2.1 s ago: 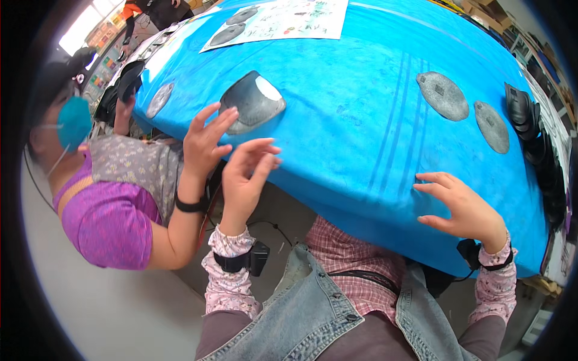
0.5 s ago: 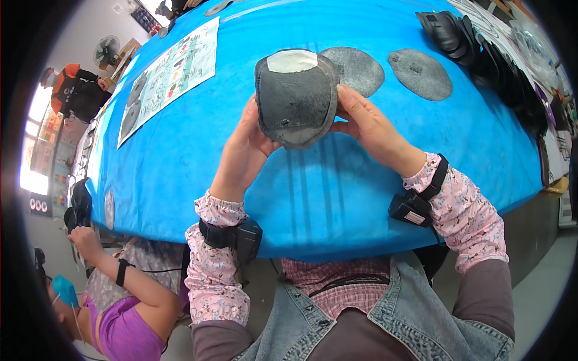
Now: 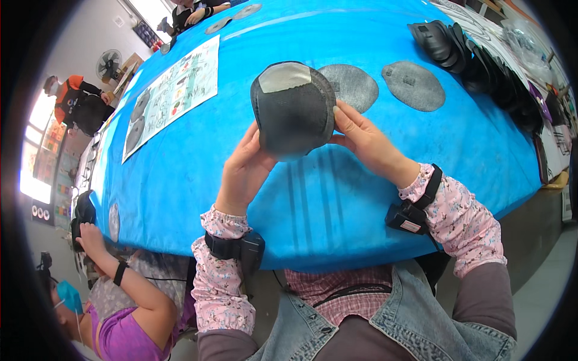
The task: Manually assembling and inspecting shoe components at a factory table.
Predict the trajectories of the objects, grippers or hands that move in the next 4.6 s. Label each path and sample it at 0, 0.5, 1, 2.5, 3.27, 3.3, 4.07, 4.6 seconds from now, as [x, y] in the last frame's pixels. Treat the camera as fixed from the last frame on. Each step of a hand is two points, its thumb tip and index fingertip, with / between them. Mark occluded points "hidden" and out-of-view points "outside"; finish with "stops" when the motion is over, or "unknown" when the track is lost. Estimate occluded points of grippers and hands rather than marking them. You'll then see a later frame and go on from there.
curved black shoe piece with white patch: [293, 108] [288, 110] [290, 118] [292, 128] [294, 134] [292, 132] [290, 112] [290, 116]
left hand: [251, 132]/[276, 110] [245, 127]/[273, 110] [246, 122]/[278, 111] [247, 119]/[281, 115] [250, 116]/[284, 117] [250, 116]/[284, 116] [248, 120]/[276, 111] unknown
right hand: [340, 110]/[318, 99] [335, 116]/[316, 100] [335, 113]/[317, 101] [334, 112]/[313, 106] [334, 115]/[313, 115] [334, 115]/[313, 113] [337, 114]/[320, 99] unknown

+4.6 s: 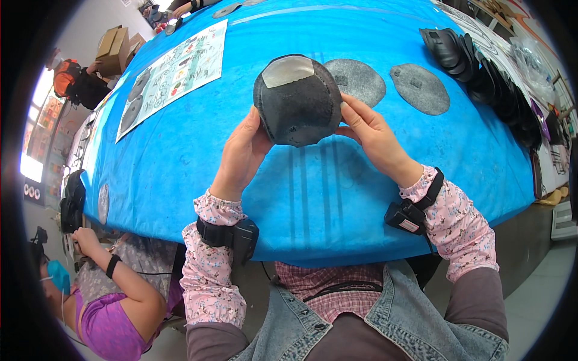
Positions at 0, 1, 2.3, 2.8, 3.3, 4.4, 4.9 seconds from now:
curved black shoe piece with white patch: [297, 105] [297, 113] [233, 98] [237, 103] [238, 103] [245, 98] [243, 102]

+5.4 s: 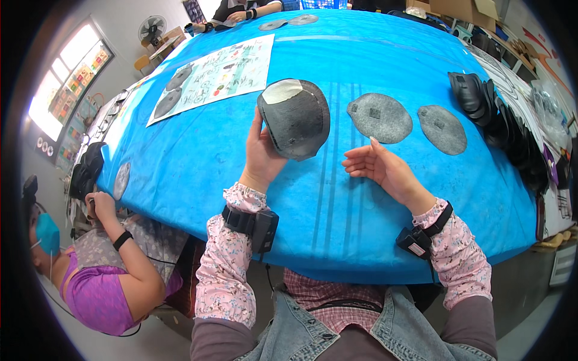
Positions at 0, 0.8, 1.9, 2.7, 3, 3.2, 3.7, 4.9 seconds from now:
curved black shoe piece with white patch: [294, 118] [297, 117] [291, 127] [297, 121] [299, 123] [299, 123] [299, 123] [285, 125]
left hand: [257, 109]/[287, 100] [261, 109]/[292, 102] [255, 108]/[301, 99] [257, 108]/[294, 102] [258, 109]/[295, 105] unknown

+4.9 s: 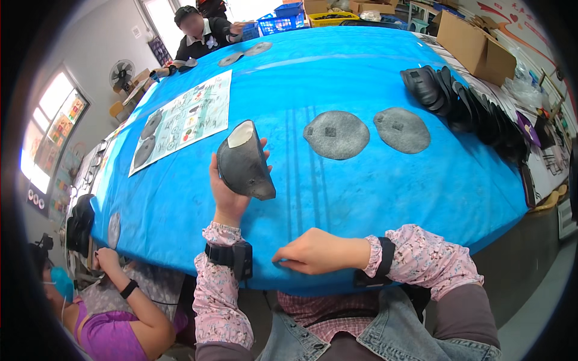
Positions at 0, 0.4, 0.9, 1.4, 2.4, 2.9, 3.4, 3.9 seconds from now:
curved black shoe piece with white patch: [244, 162] [259, 161] [289, 165] [290, 162] [276, 175] [221, 180] [266, 172] [285, 181]
left hand: [215, 152]/[248, 134] [221, 154]/[253, 142] [255, 159]/[272, 153] [258, 161]/[269, 153] [248, 172]/[268, 168] [187, 174]/[216, 168] [230, 165]/[256, 162] [254, 175]/[279, 173]
right hand: [289, 266]/[282, 261] [302, 180]/[302, 183] [314, 163]/[305, 163] [315, 162]/[308, 160] [461, 50]/[459, 55] [364, 108]/[375, 111] [478, 49]/[475, 53] [370, 193]/[368, 187]

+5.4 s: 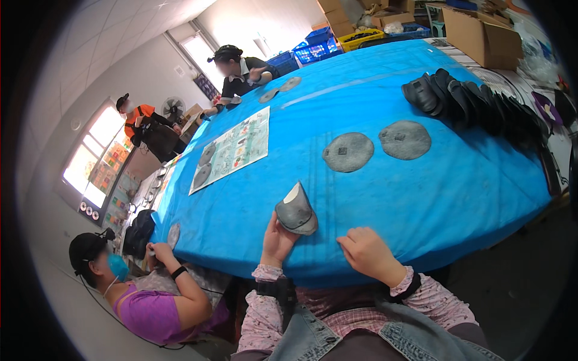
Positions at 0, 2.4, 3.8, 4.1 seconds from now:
curved black shoe piece with white patch: [295, 211] [270, 214] [278, 210] [267, 182]
left hand: [274, 213]/[291, 204] [252, 205]/[271, 200] [256, 211]/[272, 200] [250, 191]/[262, 178]
right hand: [346, 249]/[344, 244] [468, 74]/[471, 71] [296, 202]/[312, 248] [319, 232]/[316, 240]

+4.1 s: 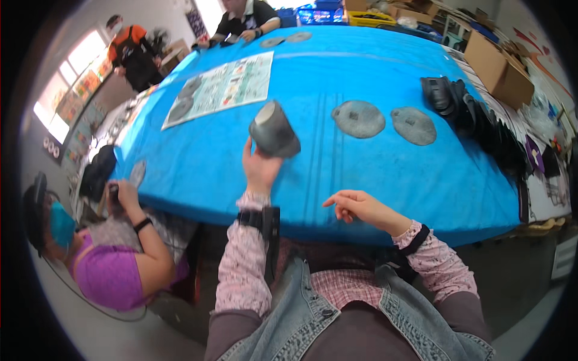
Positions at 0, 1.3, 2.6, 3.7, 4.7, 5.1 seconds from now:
curved black shoe piece with white patch: [274, 132] [304, 153] [308, 173] [317, 170] [307, 166] [308, 168]
left hand: [252, 138]/[268, 126] [281, 154]/[289, 154] [273, 185]/[285, 181] [271, 171]/[298, 169] [273, 159]/[295, 150] [274, 163]/[297, 153]
right hand: [336, 199]/[327, 208] [328, 142]/[327, 143] [345, 161]/[325, 165] [355, 155]/[335, 162] [350, 141]/[353, 157] [347, 148]/[349, 156]

